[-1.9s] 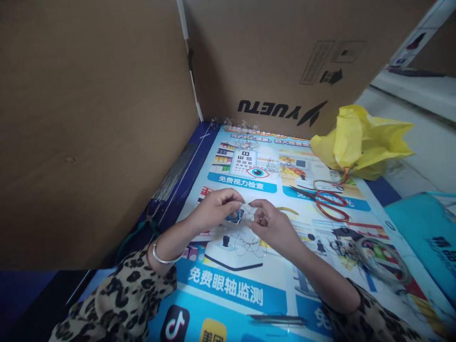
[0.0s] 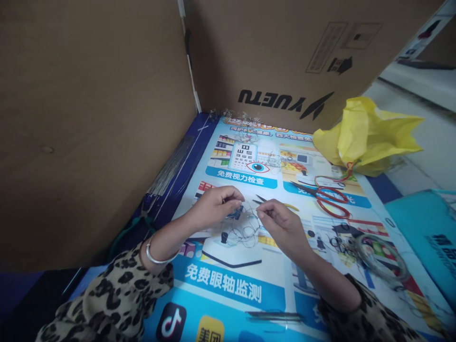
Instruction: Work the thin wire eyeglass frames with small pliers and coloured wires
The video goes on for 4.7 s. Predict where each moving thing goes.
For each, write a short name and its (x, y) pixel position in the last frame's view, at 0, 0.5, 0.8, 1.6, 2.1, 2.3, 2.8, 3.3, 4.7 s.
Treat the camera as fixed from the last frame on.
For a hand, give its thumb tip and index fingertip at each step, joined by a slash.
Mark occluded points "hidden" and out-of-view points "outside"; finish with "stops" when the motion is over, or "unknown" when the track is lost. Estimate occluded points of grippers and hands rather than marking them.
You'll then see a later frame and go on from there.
thin silver wire frame: (246, 224) (244, 227) (244, 228) (242, 231) (243, 235) (243, 237) (247, 229) (248, 230) (258, 220)
left hand: (237, 203)/(242, 204) (238, 204)/(243, 207) (239, 205)/(243, 207) (241, 207)/(247, 210) (247, 213)/(251, 214) (246, 211)/(250, 213) (239, 208)/(236, 215) (236, 213)/(244, 216) (240, 229)/(263, 203)
right hand: (260, 212)/(259, 215) (256, 214)/(257, 214) (255, 215)/(255, 213) (254, 216)/(248, 210) (248, 220)/(248, 222) (250, 220)/(251, 222) (256, 212)/(257, 213) (257, 211)/(259, 213) (268, 204)/(268, 206)

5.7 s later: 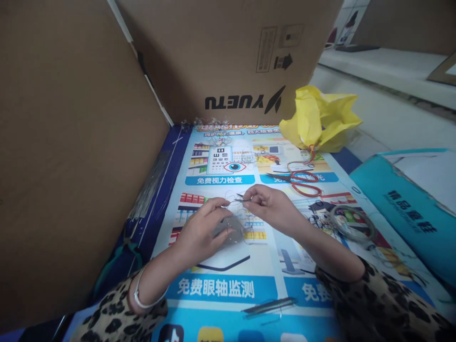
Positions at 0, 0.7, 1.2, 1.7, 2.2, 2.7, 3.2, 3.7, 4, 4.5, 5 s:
thin silver wire frame: (234, 222) (238, 223) (233, 225) (227, 227) (224, 224) (224, 227) (224, 227) (223, 228) (224, 228) (227, 226) (229, 231)
left hand: (229, 230)/(233, 218) (231, 236)/(234, 228) (227, 224)/(234, 209) (217, 209)/(220, 207) (213, 209)/(217, 206) (214, 210)/(218, 206) (216, 212)/(220, 208) (218, 219)/(221, 212) (218, 219)/(222, 211) (220, 220)/(224, 214) (220, 217)/(225, 214)
right hand: (245, 205)/(246, 204) (242, 214)/(237, 204) (237, 221)/(233, 219) (246, 216)/(238, 206) (235, 243)/(232, 219) (232, 244)/(232, 220) (233, 242)/(232, 221) (232, 247)/(232, 221) (231, 248)/(231, 220) (229, 246)/(229, 223) (234, 227)/(234, 232)

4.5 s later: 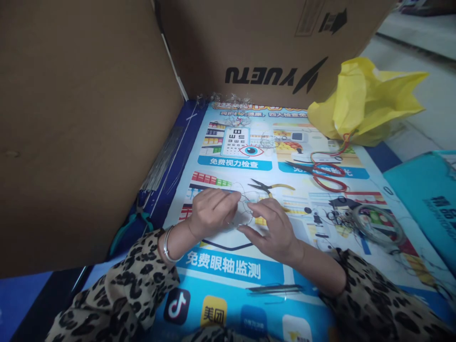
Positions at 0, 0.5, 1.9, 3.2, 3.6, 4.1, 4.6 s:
thin silver wire frame: (242, 209) (243, 214) (242, 214) (249, 200) stops
left hand: (235, 202)/(241, 196) (234, 199)/(238, 197) (234, 202)/(237, 203) (242, 210)/(236, 200) stops
right hand: (242, 228)/(247, 205) (249, 211)/(249, 216) (253, 210)/(255, 218) (268, 218)/(263, 222) (269, 217)/(263, 222) (266, 216)/(260, 218) (259, 209)/(255, 202)

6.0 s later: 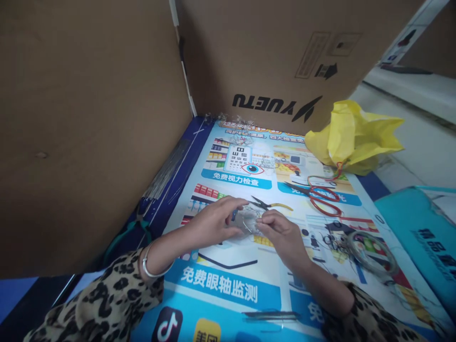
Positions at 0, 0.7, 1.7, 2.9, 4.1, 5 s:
thin silver wire frame: (249, 219) (248, 225) (257, 228) (260, 224) (252, 222) (249, 220)
left hand: (239, 230)/(249, 204) (242, 219)/(245, 220) (256, 213)/(254, 214) (242, 213)/(248, 214) (240, 213)/(247, 210) (247, 231)/(251, 209)
right hand: (258, 224)/(259, 227) (259, 221)/(261, 226) (269, 213)/(266, 213) (280, 226)/(283, 228) (268, 221)/(272, 223) (263, 218)/(268, 221)

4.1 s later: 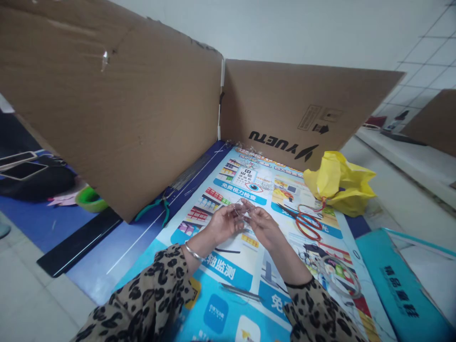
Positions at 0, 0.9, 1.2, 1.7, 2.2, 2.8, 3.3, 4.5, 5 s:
thin silver wire frame: (242, 215) (240, 212) (242, 212) (240, 212) (242, 203) (252, 190) (247, 179) stops
left hand: (235, 208)/(240, 207) (237, 218)/(243, 205) (239, 220)/(242, 216) (238, 217)/(242, 215) (231, 202)/(233, 195) (244, 188)/(245, 189) (242, 176)/(241, 177) (245, 181)/(244, 178) (244, 185)/(244, 180)
right hand: (252, 214)/(255, 217) (249, 211)/(253, 216) (250, 211)/(253, 213) (249, 211)/(250, 213) (252, 207)/(255, 209) (264, 201)/(260, 198) (259, 202)/(257, 203) (256, 204)/(254, 207) (255, 204)/(254, 206)

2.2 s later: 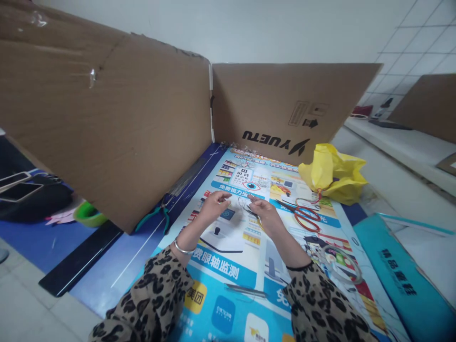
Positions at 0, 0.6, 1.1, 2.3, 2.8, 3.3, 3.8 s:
thin silver wire frame: (240, 203) (248, 189) (244, 178) (245, 179) (245, 179) (245, 178) (252, 177)
left hand: (229, 203)/(231, 196) (241, 188)/(241, 189) (238, 176)/(237, 177) (242, 181)/(241, 178) (241, 185)/(241, 180) (238, 183)/(241, 175) (248, 169)/(250, 164)
right hand: (250, 205)/(253, 208) (261, 199)/(258, 197) (257, 201)/(255, 201) (254, 203)/(253, 205) (253, 203)/(252, 205) (253, 203)/(251, 205) (261, 201)/(260, 203)

